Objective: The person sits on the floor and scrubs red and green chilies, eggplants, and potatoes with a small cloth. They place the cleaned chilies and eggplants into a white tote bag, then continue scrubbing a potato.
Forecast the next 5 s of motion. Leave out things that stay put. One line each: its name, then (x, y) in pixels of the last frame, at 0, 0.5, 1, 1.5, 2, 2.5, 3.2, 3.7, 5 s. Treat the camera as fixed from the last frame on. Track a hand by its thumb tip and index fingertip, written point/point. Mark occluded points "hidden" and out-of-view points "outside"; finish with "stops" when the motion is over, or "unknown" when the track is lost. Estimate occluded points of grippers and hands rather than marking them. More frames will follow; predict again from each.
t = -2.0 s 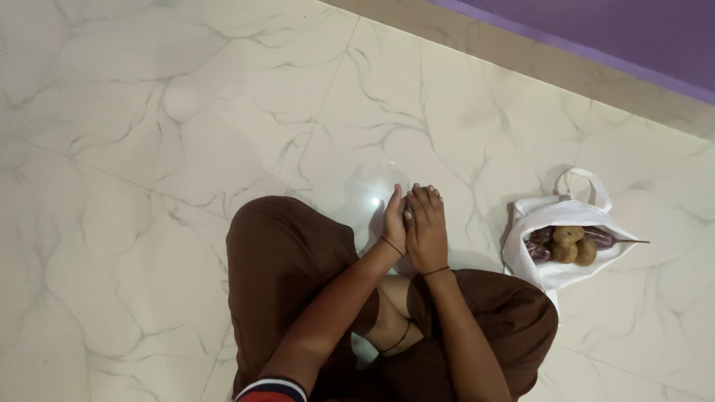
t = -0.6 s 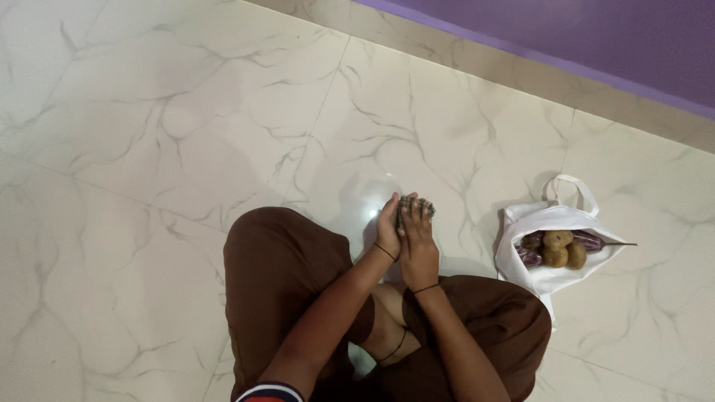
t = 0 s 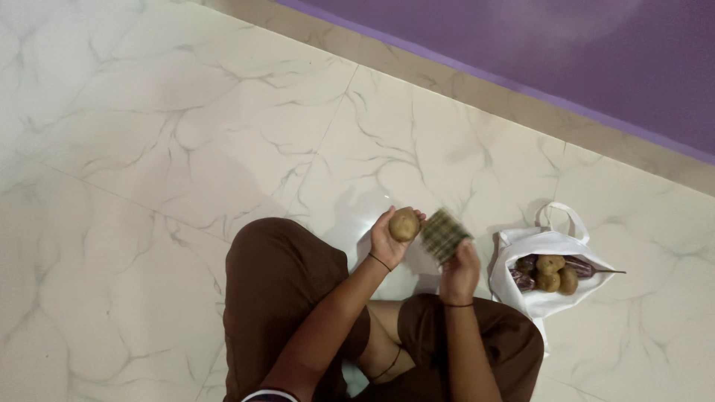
round brown potato: (403, 226) (403, 237) (393, 221) (399, 224) (413, 227) (405, 232) (420, 229) hidden (411, 225)
green checkered cloth: (444, 236) (413, 220) (392, 231) (401, 249) (455, 232) (409, 224) (459, 227) hidden (415, 231)
left hand: (392, 207)/(410, 209) (397, 212)/(421, 212) (382, 209)/(404, 205) (384, 213)/(406, 206) (399, 219)/(410, 214) (397, 224)/(412, 217) (406, 214)/(425, 213) (401, 217)/(423, 220) (390, 207)/(419, 213)
right hand: (459, 239)/(444, 231) (415, 238)/(414, 220) (389, 256)/(387, 237) (420, 247)/(411, 244) (462, 230)/(465, 220) (406, 235)/(412, 215) (459, 235)/(460, 220) (405, 238)/(405, 220) (397, 242)/(396, 226)

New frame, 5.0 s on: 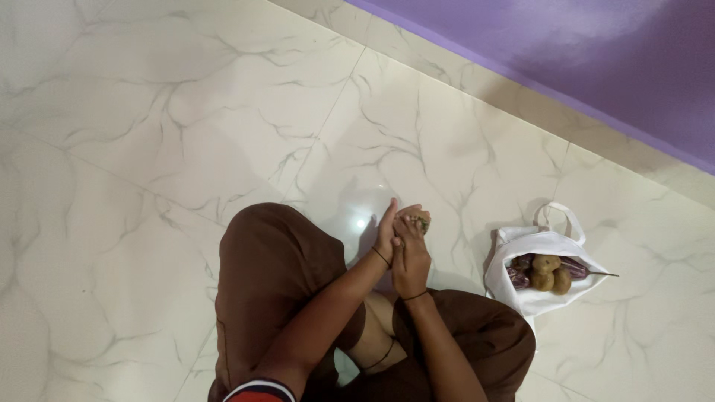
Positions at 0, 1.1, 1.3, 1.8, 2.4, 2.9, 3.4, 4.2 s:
round brown potato: (411, 217) (411, 212) (407, 212) (416, 218) (410, 215) (405, 213) (427, 223) (413, 208)
green checkered cloth: (417, 224) (414, 226) (407, 229) (455, 228) (411, 221) (407, 239) (411, 232) (419, 220)
left hand: (391, 198)/(420, 205) (391, 198)/(413, 203) (388, 193)/(411, 199) (399, 201)/(420, 204) (395, 201)/(414, 201) (387, 198)/(411, 200) (417, 212)/(432, 214) (403, 204)/(418, 207)
right hand: (399, 235)/(398, 218) (399, 235)/(400, 214) (395, 240)/(392, 223) (470, 230)/(464, 213) (398, 234)/(401, 214) (426, 238)/(413, 226) (441, 220)/(440, 202) (402, 237)/(406, 216)

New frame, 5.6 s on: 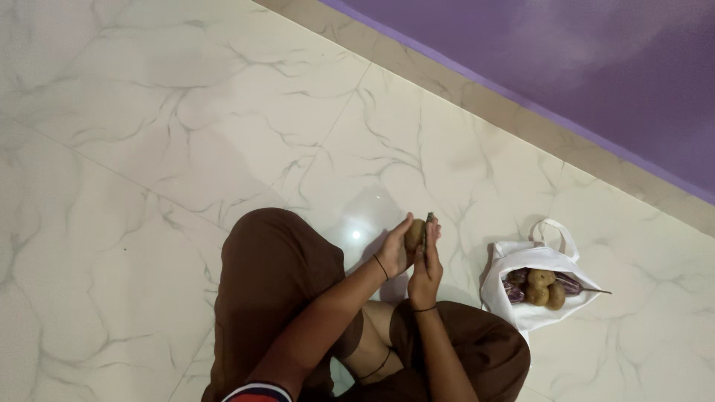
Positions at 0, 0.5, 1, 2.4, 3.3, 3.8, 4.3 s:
round brown potato: (416, 233) (405, 219) stops
green checkered cloth: (430, 226) (408, 234) (414, 250) (397, 238) (425, 218) (400, 230) (451, 243)
left hand: (408, 212)/(436, 222) (396, 213)/(426, 221) (393, 210)/(420, 215) (385, 204)/(408, 205) (406, 219)/(426, 224) (383, 207)/(406, 214) (392, 204)/(417, 215)
right hand: (420, 249)/(427, 223) (403, 259)/(393, 231) (431, 250)/(425, 237) (395, 255)/(389, 234) (412, 242)/(415, 220) (396, 254)/(389, 239) (465, 247)/(461, 239)

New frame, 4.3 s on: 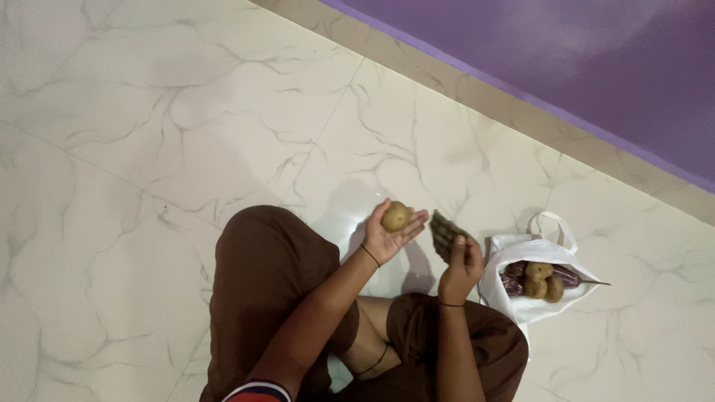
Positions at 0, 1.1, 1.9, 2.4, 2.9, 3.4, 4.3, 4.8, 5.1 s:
round brown potato: (395, 217) (397, 219) (406, 231) (400, 220) (397, 218) (399, 223) (396, 219) (396, 222) (403, 230)
green checkered cloth: (446, 236) (401, 243) (453, 235) (404, 230) (401, 234) (442, 232) (395, 235) (438, 244) (443, 233)
left hand: (386, 198)/(412, 209) (386, 206)/(412, 215) (399, 211)/(419, 219) (372, 201)/(409, 213) (379, 203)/(410, 211) (385, 204)/(408, 213) (382, 206)/(401, 209) (388, 202)/(397, 209) (399, 208)/(404, 214)
right hand: (460, 239)/(455, 232) (390, 254)/(396, 237) (463, 243)/(466, 238) (397, 248)/(388, 224) (401, 247)/(393, 235) (450, 238)/(446, 222) (386, 252)/(384, 235) (463, 241)/(450, 230) (456, 234)/(452, 221)

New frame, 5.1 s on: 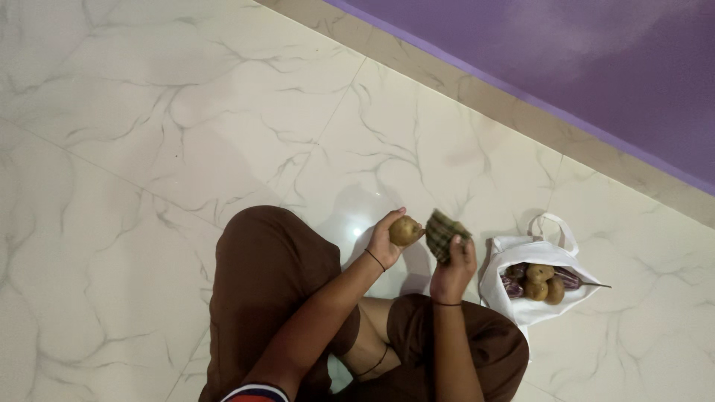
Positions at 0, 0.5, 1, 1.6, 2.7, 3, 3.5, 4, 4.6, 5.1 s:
round brown potato: (404, 231) (398, 230) (396, 223) (400, 223) (385, 220) (389, 220) (399, 228) (399, 235) (396, 226) (401, 227)
green checkered cloth: (445, 234) (410, 229) (400, 234) (408, 253) (394, 234) (395, 237) (455, 238) (415, 229) (399, 242) (458, 242)
left hand: (401, 208)/(406, 215) (392, 207)/(410, 225) (383, 207)/(405, 222) (387, 205)/(400, 211) (376, 203)/(390, 219) (384, 200)/(398, 218) (392, 204)/(418, 212) (402, 216)/(422, 222) (393, 206)/(413, 217) (381, 198)/(429, 207)
right hand: (458, 236)/(454, 222) (408, 247)/(411, 228) (398, 250)/(402, 231) (421, 244)/(412, 240) (385, 255)/(382, 239) (388, 255)/(384, 240) (469, 243)/(463, 235) (407, 245)/(407, 230) (384, 261)/(385, 249) (479, 249)/(472, 244)

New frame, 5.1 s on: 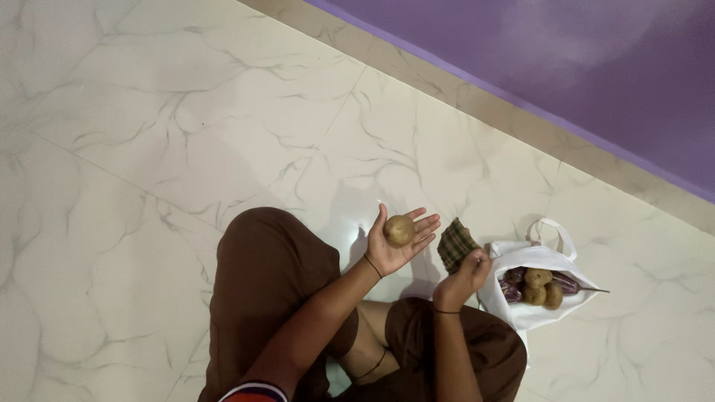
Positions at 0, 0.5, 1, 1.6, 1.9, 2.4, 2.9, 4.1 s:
round brown potato: (399, 230) (393, 238) (384, 227) (391, 226) (403, 235) (395, 235) (395, 225) (402, 237)
green checkered cloth: (456, 245) (412, 230) (394, 243) (439, 235) (417, 238) (396, 229) (387, 236) (423, 222)
left hand: (380, 202)/(426, 210) (390, 219)/(419, 214) (379, 213)/(403, 205) (379, 207)/(397, 214) (397, 213)/(418, 223) (396, 213)/(404, 226) (381, 208)/(404, 218) (402, 218)/(417, 224)
right hand: (476, 252)/(469, 247) (403, 246)/(408, 226) (384, 256)/(387, 240) (457, 241)/(447, 232) (431, 237)/(425, 230) (405, 248)/(402, 224) (391, 253)/(389, 235) (417, 248)/(412, 222)

